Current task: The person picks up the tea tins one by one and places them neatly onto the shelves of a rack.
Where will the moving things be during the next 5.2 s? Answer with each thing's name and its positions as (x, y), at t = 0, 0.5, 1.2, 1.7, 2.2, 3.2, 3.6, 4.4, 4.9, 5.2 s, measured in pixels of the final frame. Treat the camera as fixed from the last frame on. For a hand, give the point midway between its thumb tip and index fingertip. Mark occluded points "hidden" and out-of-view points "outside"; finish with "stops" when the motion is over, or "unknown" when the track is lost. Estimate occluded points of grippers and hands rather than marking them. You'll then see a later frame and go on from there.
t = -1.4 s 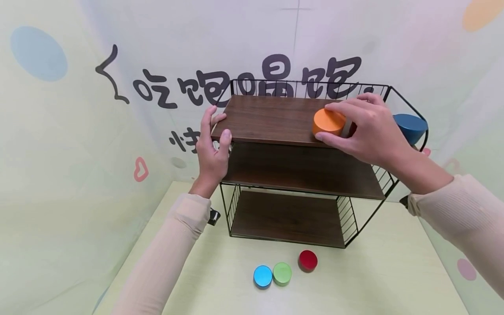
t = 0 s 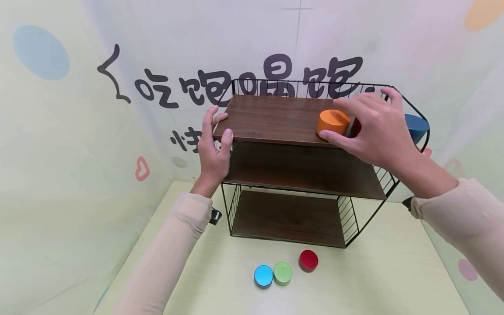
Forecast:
right hand: (321, 122) (330, 133) (328, 179) (319, 204) (311, 221) (300, 243) (298, 248) (298, 258) stops

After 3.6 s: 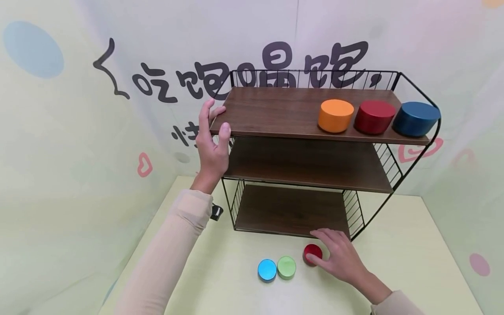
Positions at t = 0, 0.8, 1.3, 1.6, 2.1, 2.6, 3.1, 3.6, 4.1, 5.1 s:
red tea tin: (313, 255) (313, 255) (313, 254) (312, 255) (312, 255) (311, 260) (306, 257) (302, 250) (295, 237) (290, 202)
right hand: (301, 244) (301, 254) (302, 255) (302, 254) (301, 256) (300, 260) (297, 258) (291, 251) (285, 240) (280, 209)

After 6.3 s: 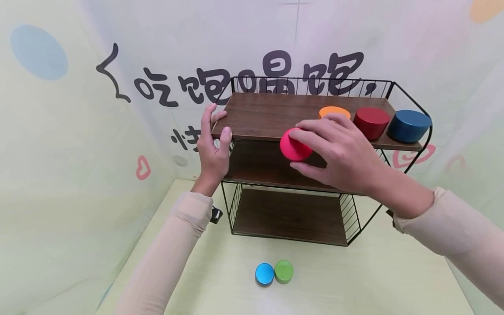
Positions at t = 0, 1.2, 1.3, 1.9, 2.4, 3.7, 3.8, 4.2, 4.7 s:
red tea tin: (296, 144) (300, 120) stops
right hand: (285, 152) (289, 120) (289, 120) (295, 116) (311, 124) (290, 221) (287, 227) (285, 237) (281, 250)

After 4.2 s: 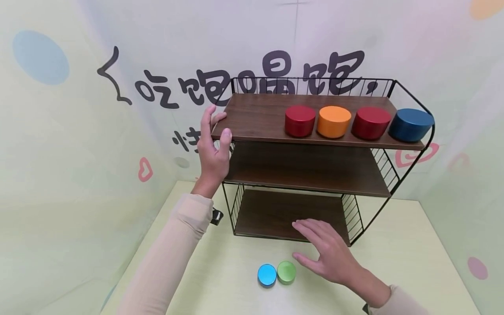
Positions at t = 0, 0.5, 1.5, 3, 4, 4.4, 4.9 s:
green tea tin: (286, 272) (286, 272) (287, 271) (287, 266) (280, 261) (283, 252) (276, 234)
right hand: (286, 239) (282, 251) (277, 273) (279, 267) (272, 263) (274, 254) (269, 239)

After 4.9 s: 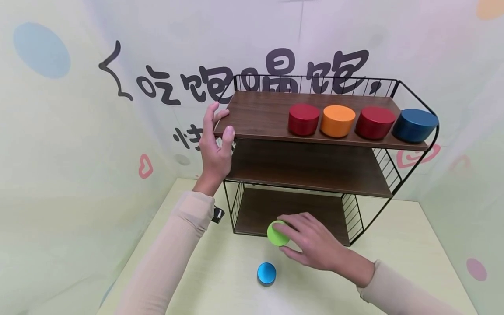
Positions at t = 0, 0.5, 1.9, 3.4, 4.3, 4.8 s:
green tea tin: (279, 233) (277, 213) (271, 143) (269, 118) stops
right hand: (270, 237) (269, 218) (262, 149) (260, 117) (271, 127) (272, 169)

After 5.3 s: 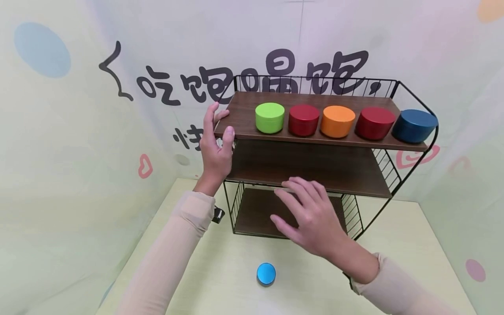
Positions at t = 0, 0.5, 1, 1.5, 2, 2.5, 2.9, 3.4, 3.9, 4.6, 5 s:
light blue tea tin: (266, 274) (266, 274) (266, 274) (266, 274) (267, 273) (267, 273) (268, 273) (269, 274) (268, 274) (256, 262) (249, 250)
right hand: (267, 204) (258, 233) (257, 255) (258, 266) (256, 272) (258, 274) (258, 274) (258, 273) (259, 275) (247, 265) (240, 254)

